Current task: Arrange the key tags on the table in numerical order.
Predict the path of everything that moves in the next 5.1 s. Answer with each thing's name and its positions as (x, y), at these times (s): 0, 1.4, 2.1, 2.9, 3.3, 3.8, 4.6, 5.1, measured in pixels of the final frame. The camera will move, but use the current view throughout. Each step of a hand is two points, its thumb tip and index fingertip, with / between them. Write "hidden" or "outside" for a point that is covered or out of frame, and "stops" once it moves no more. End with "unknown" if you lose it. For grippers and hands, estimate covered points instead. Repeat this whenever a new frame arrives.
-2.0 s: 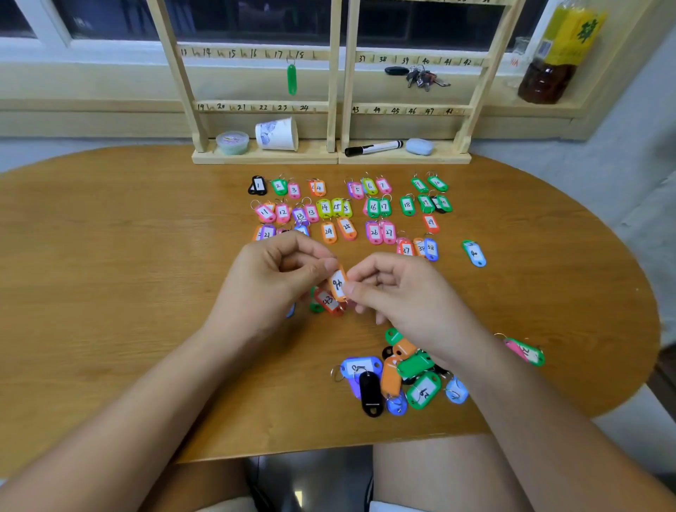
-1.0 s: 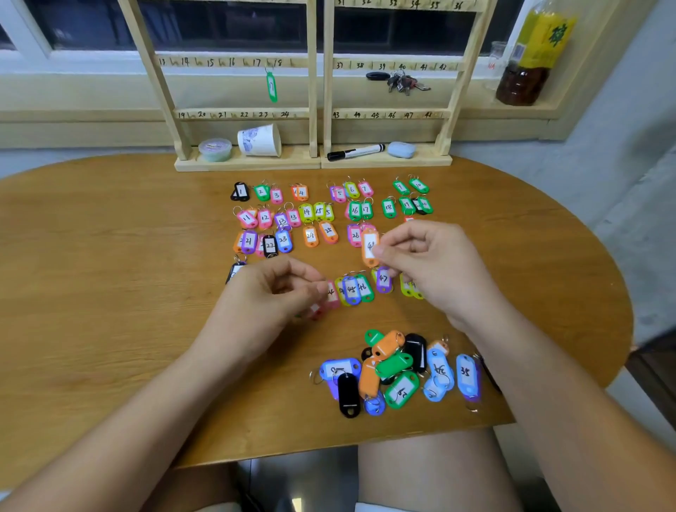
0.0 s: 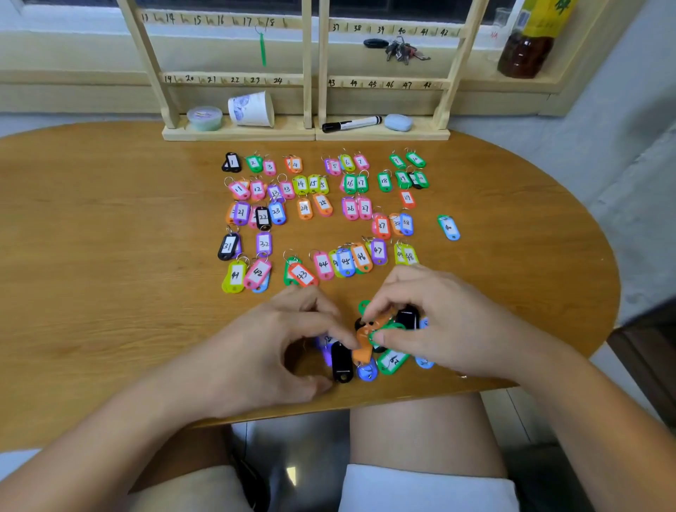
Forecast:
black key tag 32: (341, 361) (324, 283) (314, 283) (325, 268) (316, 271) (284, 213) (262, 240) (259, 241)
green key tag 3: (387, 335) (364, 283) (360, 300) (338, 269) (305, 259) (217, 212) (222, 228) (226, 220)
left hand: (323, 384)/(357, 350) (307, 286)/(320, 277) (309, 282)/(300, 241) (324, 271)/(318, 239) (317, 275)/(303, 256) (205, 199)/(213, 199) (212, 215)/(215, 217) (217, 210)/(213, 212)
right hand: (378, 337)/(371, 324) (371, 294)/(372, 287) (370, 296)/(360, 267) (354, 245)/(362, 250) (324, 265)/(328, 262) (290, 206)/(295, 205) (261, 233)/(272, 227) (233, 208)/(242, 215)

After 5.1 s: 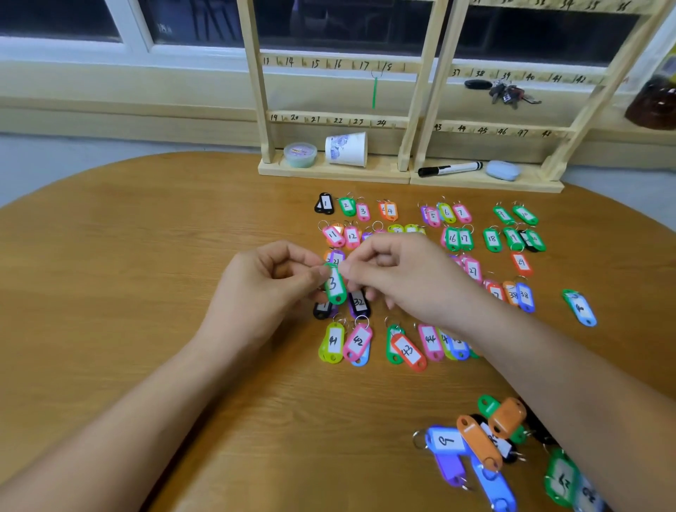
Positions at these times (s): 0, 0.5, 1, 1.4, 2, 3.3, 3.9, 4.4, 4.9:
green key tag 3: (335, 283) (366, 203) (365, 213) stops
blue key tag 9: (446, 440) (446, 440) (446, 440) (446, 440) (452, 443) (467, 393) (479, 337) (487, 253) (502, 206)
orange key tag 8: (478, 442) (478, 442) (478, 442) (478, 442) (480, 443) (510, 404) (529, 316) (548, 209) (525, 195)
left hand: (326, 270)/(321, 271) (312, 258)/(318, 259) (318, 267)/(321, 269) (383, 329)/(388, 329) (459, 453)/(447, 423) (461, 398)/(472, 377) (471, 332)/(467, 299) (481, 242)/(478, 238) (496, 196)/(489, 197)
right hand: (344, 270)/(350, 277) (371, 204)/(374, 202) (378, 192)/(385, 196) (472, 273)/(475, 275) (494, 450)/(513, 436) (531, 401)/(527, 391) (544, 313)/(549, 305) (554, 208)/(555, 201) (529, 190)/(533, 186)

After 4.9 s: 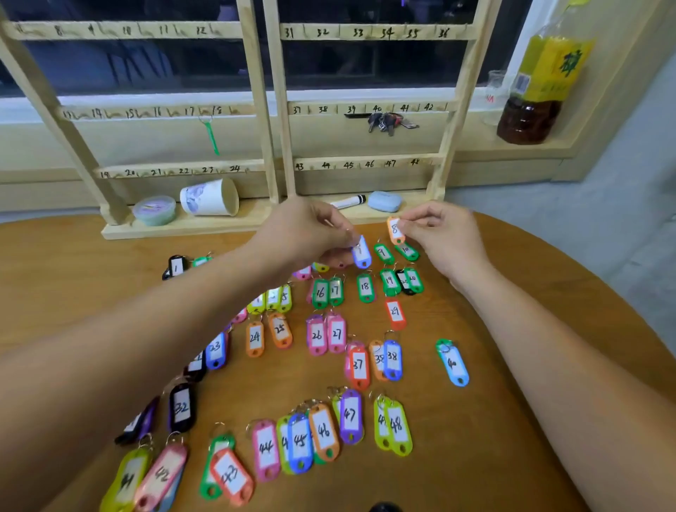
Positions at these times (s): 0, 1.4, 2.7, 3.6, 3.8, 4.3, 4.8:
blue key tag 9: (360, 251) hidden (388, 254) stops
orange key tag 8: (396, 230) (364, 264) stops
purple key tag 8: outside outside outside outside outside (275, 394) (295, 320)
blue key tag 7: hidden hidden outside outside outside (332, 400) (353, 246)
left hand: (353, 241)/(348, 243) (319, 293)/(312, 295) outside outside outside (254, 367)/(255, 370) (286, 300)/(280, 299)
right hand: (400, 224)/(403, 220) (390, 252)/(386, 256) outside outside outside (343, 375)/(343, 370) (355, 230)/(358, 229)

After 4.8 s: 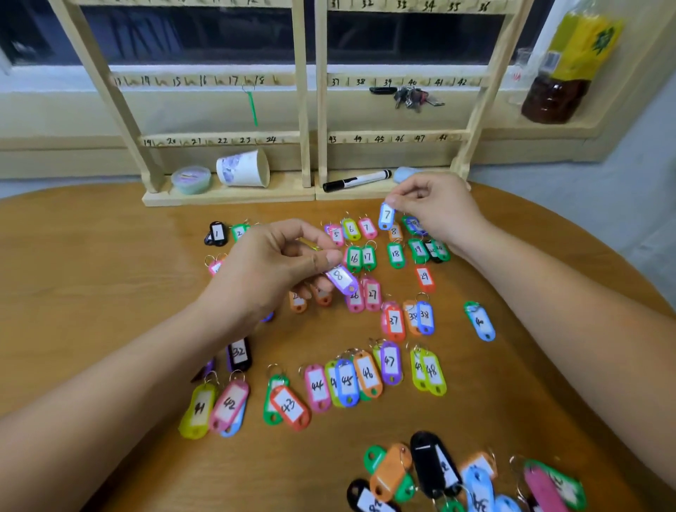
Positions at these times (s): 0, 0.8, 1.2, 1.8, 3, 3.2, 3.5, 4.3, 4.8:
purple key tag 8: (341, 278) (393, 222) (397, 232) stops
blue key tag 7: (387, 215) (370, 229) stops
black key tag 28: (370, 499) (370, 499) (370, 499) (370, 499) outside (369, 511) (356, 401) (329, 339) (313, 326)
pink key tag 35: (545, 490) (545, 490) (545, 490) (545, 490) (562, 491) (541, 457) (489, 375) (392, 334) (442, 338)
left hand: (335, 258)/(328, 258) (399, 204)/(390, 207) (403, 216)/(390, 208) (406, 302)/(395, 294) outside/(371, 504) outside/(365, 499) (359, 397)/(362, 385) (311, 346)/(313, 334) (301, 318)/(306, 305)
right hand: (387, 201)/(390, 199) (422, 197)/(418, 202) (448, 197)/(441, 199) (464, 324)/(463, 330) (568, 505)/(566, 501) (562, 475)/(540, 459) (507, 379)/(494, 375) (407, 346)/(407, 331) (451, 349)/(455, 331)

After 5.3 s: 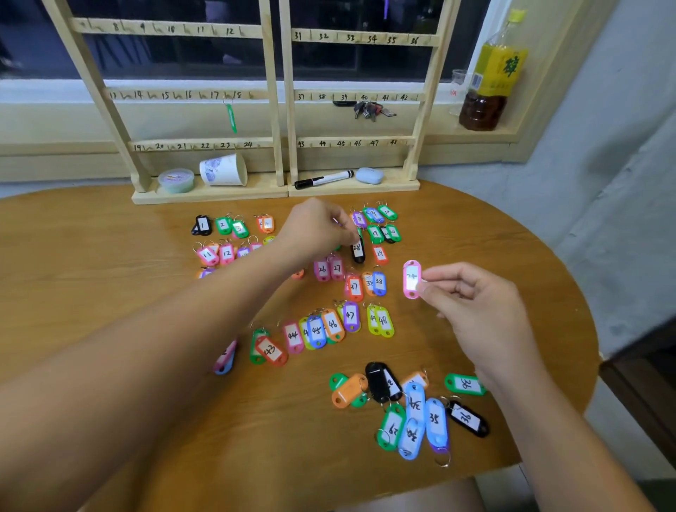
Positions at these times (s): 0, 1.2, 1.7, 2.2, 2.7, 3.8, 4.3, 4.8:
black key tag 28: (357, 247) hidden (354, 264) stops
pink key tag 35: (412, 279) (298, 296) stops
orange key tag 39: (350, 391) (350, 391) (350, 391) (346, 392) (342, 356) (310, 317) (262, 278) (296, 305)
black key tag 39: (378, 382) (378, 382) (378, 382) (375, 380) (373, 371) (336, 317) (341, 267) (315, 302)
left hand: (357, 237)/(351, 238) (251, 285)/(256, 289) (309, 337)/(309, 332) (350, 408)/(356, 380) (329, 355)/(337, 353) (294, 319)/(304, 327) (245, 286)/(255, 290) (281, 310)/(286, 317)
right hand: (418, 287)/(423, 276) (310, 293)/(313, 291) (373, 352)/(376, 353) (373, 402)/(383, 386) (382, 382)/(384, 381) (353, 316)/(362, 301) (347, 261)/(346, 252) (320, 293)/(323, 286)

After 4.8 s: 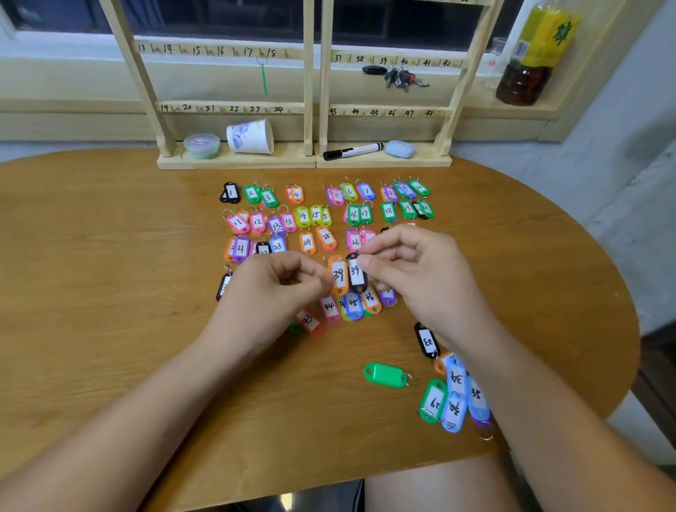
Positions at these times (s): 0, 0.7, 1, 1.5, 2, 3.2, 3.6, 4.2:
orange key tag 39: (338, 274) (340, 282) (346, 289) (433, 250) (435, 259) stops
black key tag 39: (357, 272) (352, 290) hidden hidden hidden hidden hidden hidden
green key tag 22: (386, 375) (386, 375) (386, 375) (386, 375) (401, 379) (385, 330) (380, 328) (374, 325)
black key tag 33: (427, 341) (427, 341) (427, 341) (427, 341) (427, 341) (412, 310) (411, 307) (407, 307)
left hand: (323, 279)/(329, 286) (338, 285)/(331, 288) (343, 292)/(332, 288) (356, 302)/(344, 293) (384, 377)/(387, 350) (362, 337)/(370, 328) (351, 323)/(361, 321) (350, 312)/(360, 312)
right hand: (364, 263)/(367, 256) (356, 270)/(356, 266) (356, 285)/(357, 276) (433, 251)/(437, 239) (440, 251)/(440, 245) (415, 299)/(400, 292) (412, 290)/(416, 281) (404, 286)/(409, 278)

